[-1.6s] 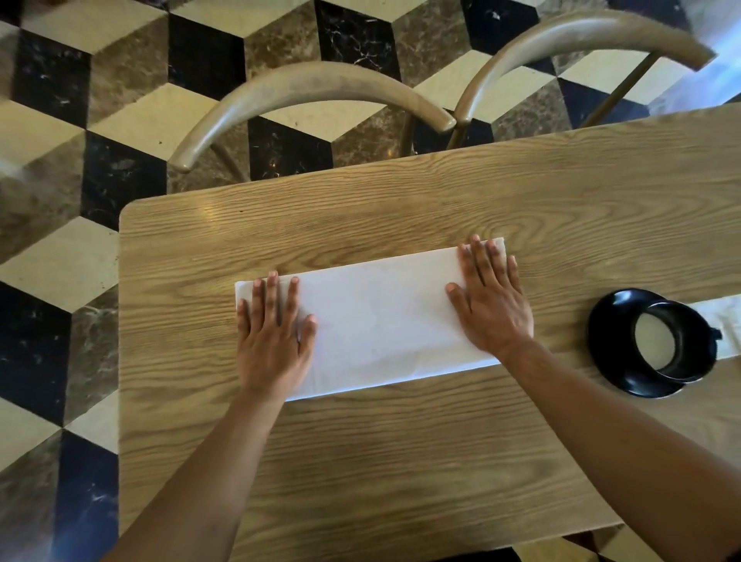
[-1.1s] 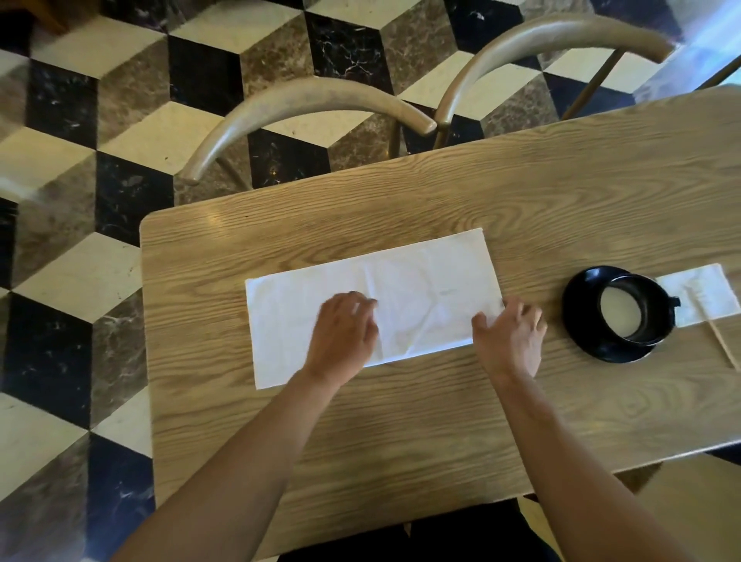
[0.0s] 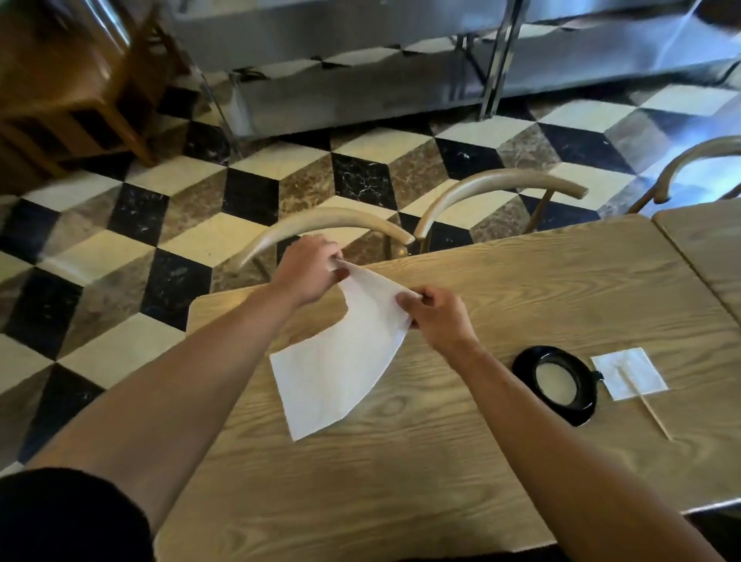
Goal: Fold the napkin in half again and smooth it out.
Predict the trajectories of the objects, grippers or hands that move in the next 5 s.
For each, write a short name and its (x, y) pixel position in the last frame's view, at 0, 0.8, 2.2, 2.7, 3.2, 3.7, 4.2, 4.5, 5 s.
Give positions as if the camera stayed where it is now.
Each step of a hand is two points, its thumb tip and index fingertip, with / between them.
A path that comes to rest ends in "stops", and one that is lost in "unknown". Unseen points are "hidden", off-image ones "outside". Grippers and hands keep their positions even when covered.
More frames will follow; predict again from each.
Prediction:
white cloth napkin: (345, 353) (291, 195) (332, 451) (341, 417) (345, 404) (345, 405) (339, 402) (343, 404) (349, 406)
left hand: (348, 271)/(339, 268) (200, 118)/(202, 125) (287, 509)/(283, 512) (294, 393)/(295, 391) (300, 361)/(300, 362) (296, 363)/(293, 361) (309, 380)/(302, 355) (311, 395)/(300, 361) (313, 400)/(303, 363)
right hand: (399, 298)/(400, 306) (336, 99)/(335, 111) (391, 482)/(398, 493) (383, 383)/(385, 387) (375, 352)/(380, 360) (377, 351)/(382, 350) (355, 354)/(362, 340) (297, 386)/(309, 359) (296, 391)/(313, 359)

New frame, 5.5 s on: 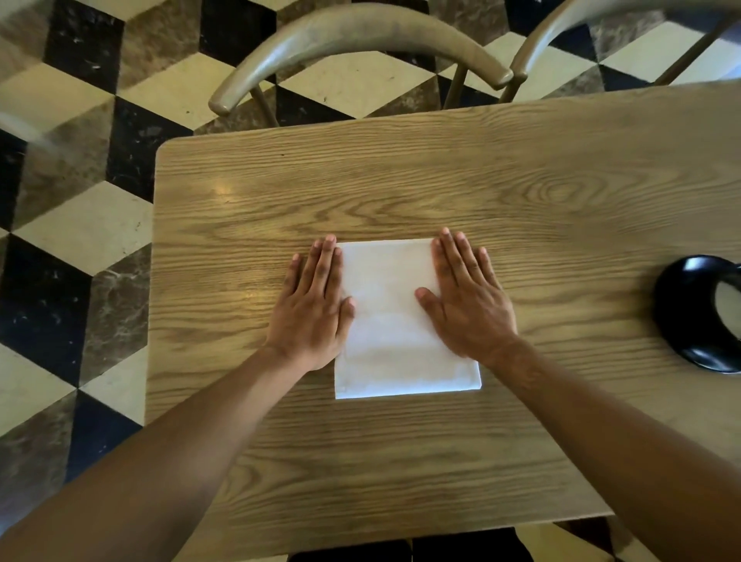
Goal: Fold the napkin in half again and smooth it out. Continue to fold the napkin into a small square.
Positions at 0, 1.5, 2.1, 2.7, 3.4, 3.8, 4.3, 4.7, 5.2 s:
left hand: (347, 298)/(332, 251) (348, 288)/(333, 249) (348, 297)/(331, 248) (366, 399)/(339, 327) (368, 398)/(339, 324) (354, 385)/(340, 325) (355, 386)/(339, 324) (355, 388)/(338, 324) (350, 404)/(348, 363)
right hand: (421, 288)/(442, 240) (352, 281)/(362, 239) (422, 282)/(447, 236) (353, 340)/(367, 298) (403, 343)/(420, 294) (376, 343)/(385, 298) (397, 338)/(417, 294) (403, 346)/(418, 295) (451, 383)/(450, 354)

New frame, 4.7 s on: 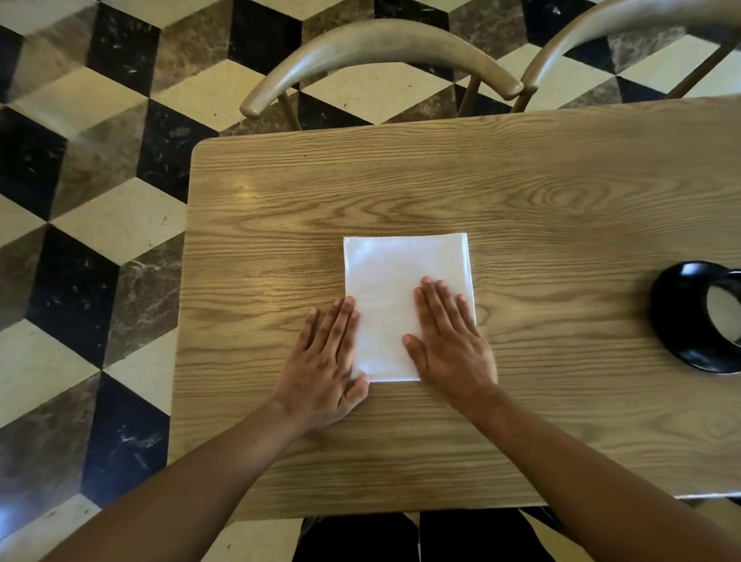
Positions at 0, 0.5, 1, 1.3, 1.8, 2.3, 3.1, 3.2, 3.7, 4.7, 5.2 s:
white cloth napkin: (411, 307) (409, 308) (408, 304) (408, 310) (414, 301) (418, 292) stops
left hand: (363, 372)/(350, 312) (358, 385)/(358, 349) (350, 361)/(356, 355) (353, 348)/(356, 346) (354, 278)/(349, 286) (359, 253)/(348, 264) (359, 270)/(344, 247) (382, 298)/(359, 252) (397, 342)/(369, 263) (386, 329)/(365, 262) (390, 334)/(363, 263)
right hand: (410, 335)/(426, 289) (452, 371)/(453, 344) (466, 357)/(465, 358) (474, 351)/(463, 339) (479, 283)/(477, 287) (470, 257)/(474, 268) (468, 250)/(466, 252) (416, 264)/(414, 255) (355, 297)/(379, 256) (374, 273)/(403, 235) (411, 295)/(430, 251)

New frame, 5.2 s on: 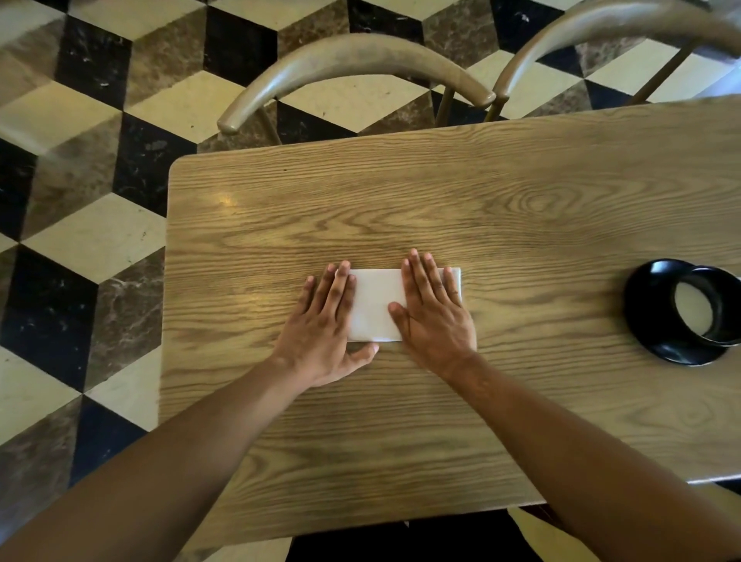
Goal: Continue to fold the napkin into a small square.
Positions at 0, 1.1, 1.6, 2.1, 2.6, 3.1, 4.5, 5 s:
white cloth napkin: (399, 305) (401, 306) (397, 305) (399, 305) (402, 317) (391, 369) (438, 407) (441, 399)
left hand: (377, 345)/(347, 275) (381, 353)/(348, 275) (385, 340)/(346, 277) (350, 317)/(328, 292) (352, 356)/(349, 357) (334, 426)/(345, 367) (420, 454)/(407, 432) (414, 390)/(401, 407)
right hand: (396, 305)/(413, 261) (385, 301)/(402, 259) (418, 305)/(440, 260) (388, 352)/(388, 319) (384, 385)/(379, 363) (403, 427)/(392, 405) (481, 438)/(477, 423) (464, 374)/(471, 384)

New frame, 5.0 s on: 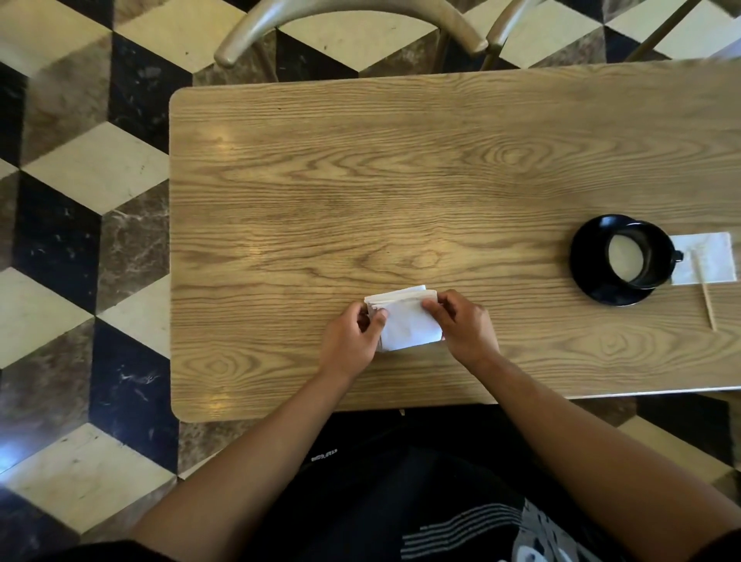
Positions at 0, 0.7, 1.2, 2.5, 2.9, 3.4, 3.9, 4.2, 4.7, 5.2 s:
white cloth napkin: (405, 319) (400, 318) (398, 317) (390, 333) (398, 329) (394, 319) (398, 318) (402, 316) (404, 315) (395, 319)
left hand: (383, 310)/(372, 324) (375, 306)/(364, 321) (373, 305)/(363, 314) (413, 355)/(381, 293) (412, 353)/(377, 294) (365, 344)/(336, 292) (324, 317)/(289, 278) stops
right hand: (426, 301)/(432, 310) (416, 289)/(433, 307) (416, 287)/(434, 307) (384, 327)/(393, 283) (399, 321)/(400, 281) (375, 325)/(373, 280) (368, 324)/(364, 279) (356, 327)/(354, 280) (346, 328)/(341, 282) (377, 307)/(385, 261)

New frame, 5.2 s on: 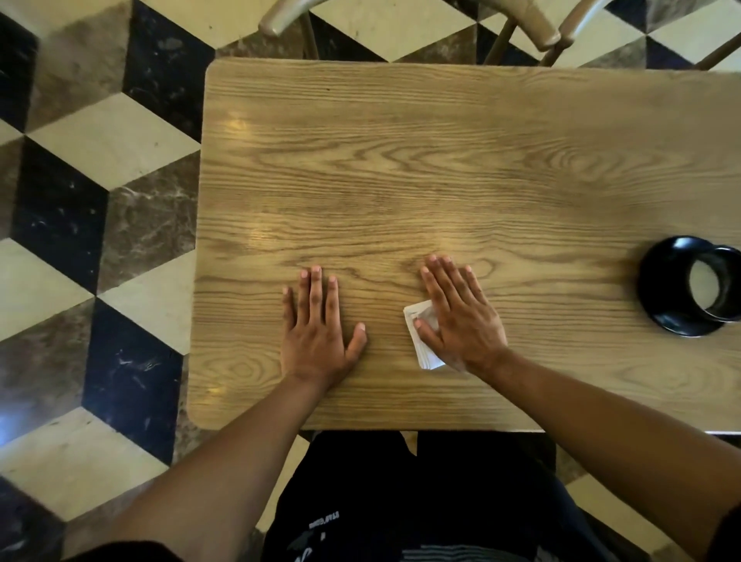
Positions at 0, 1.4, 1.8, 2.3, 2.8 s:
white cloth napkin: (440, 331) (441, 333) (448, 348) (540, 326) (581, 286)
left hand: (359, 324)/(324, 277) (411, 327)/(389, 329) (432, 344)/(423, 347) (523, 319)/(519, 308) (551, 290)/(537, 274)
right hand: (419, 317)/(432, 266) (477, 331)/(472, 325) (479, 346)/(472, 344) (570, 330)/(561, 318) (620, 304)/(610, 287)

